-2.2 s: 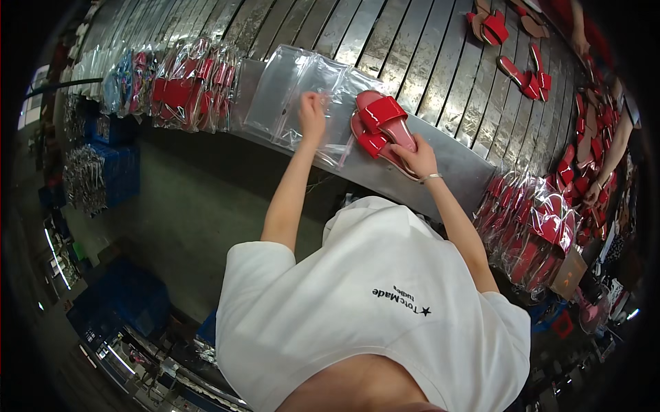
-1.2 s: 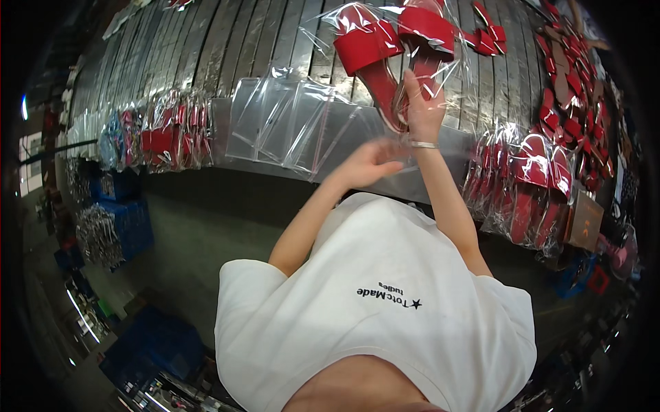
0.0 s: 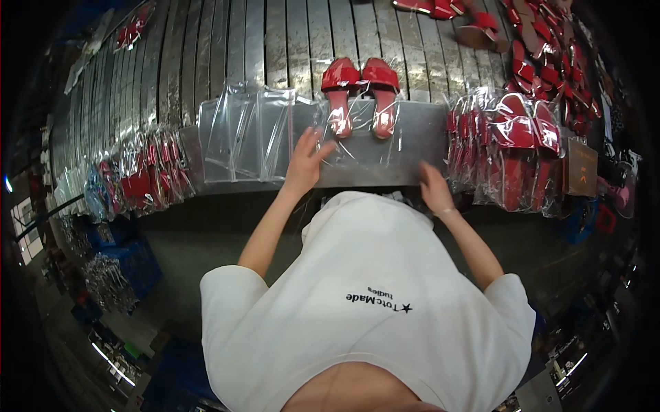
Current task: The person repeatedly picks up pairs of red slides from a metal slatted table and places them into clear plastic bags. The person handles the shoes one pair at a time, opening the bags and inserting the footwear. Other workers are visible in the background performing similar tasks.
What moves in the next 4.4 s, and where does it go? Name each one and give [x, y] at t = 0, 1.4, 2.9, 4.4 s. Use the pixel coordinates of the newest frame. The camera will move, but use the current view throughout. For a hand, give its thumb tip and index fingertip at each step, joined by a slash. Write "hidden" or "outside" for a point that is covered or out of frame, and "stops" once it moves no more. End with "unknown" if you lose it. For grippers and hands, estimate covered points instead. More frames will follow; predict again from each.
pair of red slides: hidden [473, 35] [311, 158] [380, 65]
clear plastic bag: [266, 132] hidden [267, 125] [377, 78]
left hand: [325, 156]/[330, 145] [465, 27]/[464, 28] [275, 128]/[276, 124] [351, 165]/[359, 129]
right hand: [423, 181]/[420, 169] [454, 131]/[448, 123] [329, 161]/[336, 145] [385, 80]/[390, 83]

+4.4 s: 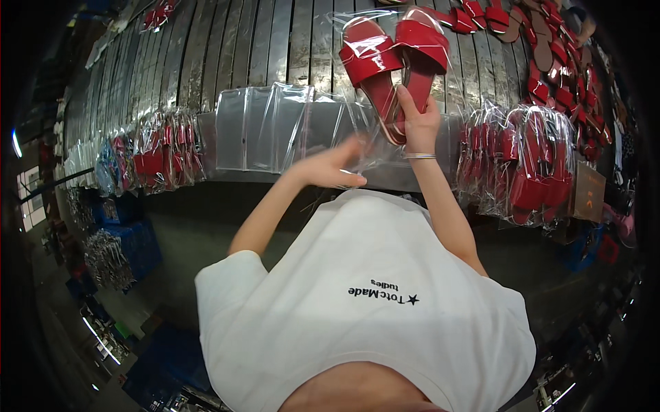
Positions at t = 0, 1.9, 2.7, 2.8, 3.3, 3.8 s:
pair of red slides: [395, 70] [591, 166] [544, 161] [543, 169] [545, 161] [545, 161]
clear plastic bag: [392, 82] [584, 179] [542, 162] [541, 169] [545, 166] [545, 166]
pair of red slides: hidden [455, 24] [384, 15] [391, 18] [401, 23] [456, 116]
left hand: [362, 165]/[371, 131] [513, 167]/[519, 160] [369, 21]/outside [371, 21]/outside [393, 28]/[379, 20] [423, 119]/[420, 109]
right hand: [399, 85]/[403, 89] [591, 200]/[586, 189] [561, 204]/[549, 205] [559, 208]/[548, 209] [574, 213]/[580, 214] [422, 142]/[424, 137]

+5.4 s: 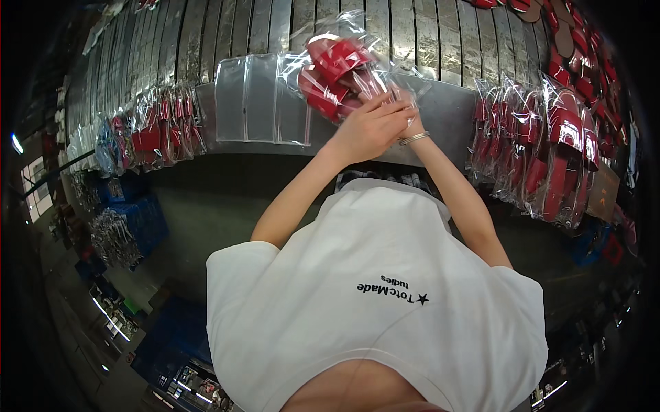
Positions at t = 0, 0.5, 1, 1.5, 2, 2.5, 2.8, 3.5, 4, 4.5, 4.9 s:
pair of red slides: [342, 82] [422, 33] [392, 79] [383, 68] [384, 72] [605, 153] [579, 157] [574, 168] stops
clear plastic bag: [345, 74] [418, 49] [391, 91] [384, 91] [385, 80] [604, 154] [573, 155] [574, 164] stops
pair of red slides: hidden hidden hidden hidden [468, 45] [468, 45] [459, 42] [462, 30] [367, 83] [438, 100] [415, 114]
clear plastic bag: hidden [338, 69] [338, 69] [338, 69] [338, 69] [338, 69] [338, 69] [338, 69] [349, 63] [355, 60] [346, 67]
left hand: [398, 132]/[410, 116] [381, 113]/[377, 121] [381, 124]/[381, 112] [343, 125]/[355, 128] [340, 100]/[343, 103] outside [468, 56]/[454, 53] [447, 47]/[450, 24] [344, 70]/[360, 55] [388, 71]/[390, 65] [383, 78]/[381, 70]
right hand: [370, 108]/[380, 90] [443, 38]/[441, 55] [403, 107]/[424, 84] [394, 163]/[396, 160] [422, 110]/[422, 107] [566, 131]/[572, 124] [569, 138]/[560, 122] [471, 133]/[468, 125] [367, 129]/[365, 126] [434, 132]/[443, 128] [419, 140]/[434, 140]

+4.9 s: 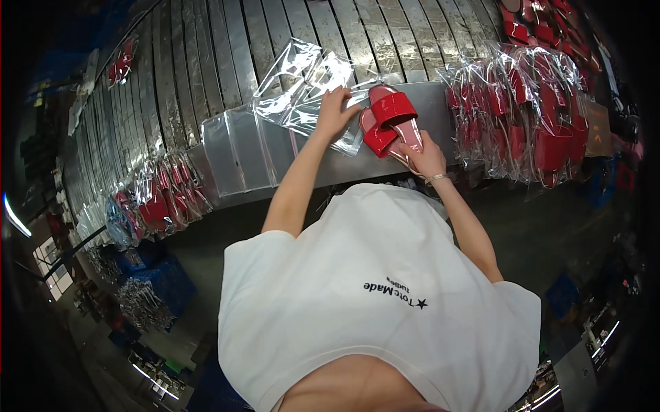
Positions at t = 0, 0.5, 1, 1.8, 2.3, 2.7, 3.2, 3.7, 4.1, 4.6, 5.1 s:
pair of red slides: [392, 124] [360, 128] [372, 69] [354, 89] [354, 89] [354, 89] [377, 52] [543, 124] [560, 114] stops
clear plastic bag: [315, 101] [338, 108] [376, 82] [367, 107] [360, 110] [357, 107] [378, 59] [542, 132] [560, 121] stops
pair of red slides: outside outside outside outside outside outside outside outside outside [376, 21] [420, 113]
left hand: [353, 99]/[348, 92] [349, 113]/[353, 105] [370, 138]/[359, 121] [339, 149]/[350, 150] [331, 152]/[341, 154] [319, 146]/[320, 137] [336, 82]/[345, 75] [504, 134]/[507, 137] [390, 9]/outside [401, 100]/[383, 62] [398, 114]/[391, 102]
right hand: [403, 148]/[417, 142] [369, 143]/[377, 133] [382, 96]/[397, 93] [352, 157]/[352, 148] [337, 166]/[343, 160] [432, 157]/[423, 144] [438, 71]/[426, 82] [568, 155]/[567, 144] [595, 174]/[613, 176] [416, 69]/[411, 51] [426, 156]/[436, 141]

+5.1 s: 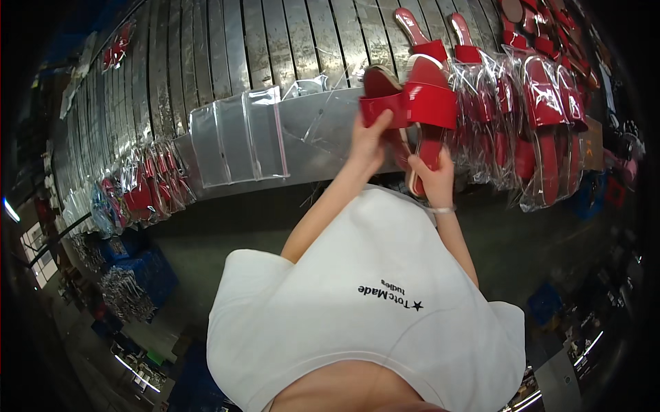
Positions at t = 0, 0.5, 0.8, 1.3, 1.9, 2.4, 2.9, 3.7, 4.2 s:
pair of red slides: [410, 113] [413, 144] [398, 148] [382, 95] [368, 69] [343, 83] [340, 85] [340, 97] [505, 75]
clear plastic bag: [322, 113] [341, 119] [328, 101] [387, 96] [369, 86] [352, 102] [349, 108] [343, 104] [492, 65]
left hand: [388, 113]/[382, 101] [365, 110]/[363, 104] [353, 100]/[353, 93] [412, 133]/[423, 123] [371, 157]/[358, 107] [328, 143]/[334, 141] [313, 149]/[323, 149] [308, 121]/[314, 126] unknown
right hand: [413, 156]/[424, 142] [420, 166]/[440, 156] [409, 170]/[424, 149] [399, 125]/[409, 110] [382, 91]/[389, 89] [358, 133]/[359, 124] [323, 156]/[328, 150] [380, 116]/[381, 120] [518, 117]/[520, 91]

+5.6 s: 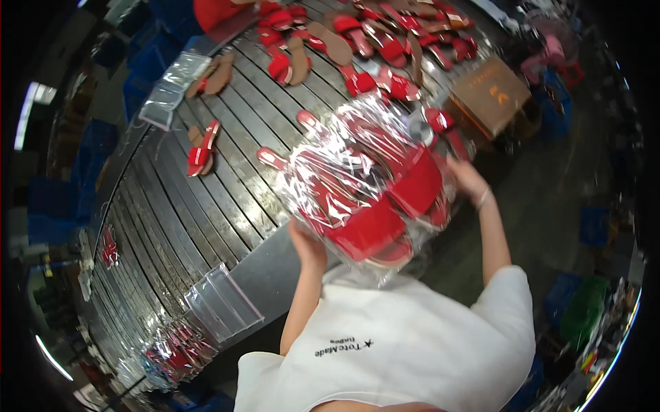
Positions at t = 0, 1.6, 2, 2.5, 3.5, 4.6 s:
pair of red slides: [376, 191] [373, 214] [335, 190] [252, 108] [230, 69] hidden
clear plastic bag: [371, 187] [378, 208] [343, 185] [260, 106] [236, 71] hidden
stack of bagged red slides: [369, 187] [381, 207] [345, 183] [261, 106] [238, 73] hidden
left hand: [290, 219]/[301, 209] [319, 221]/[334, 216] [282, 204]/[299, 197] [211, 155]/[229, 147] [199, 104]/[215, 101] [213, 115]/[214, 113]
right hand: [446, 158]/[438, 168] [419, 213]/[413, 217] [400, 197]/[395, 202] [319, 112]/[318, 119] [250, 71]/[255, 76] [281, 96]/[279, 81]

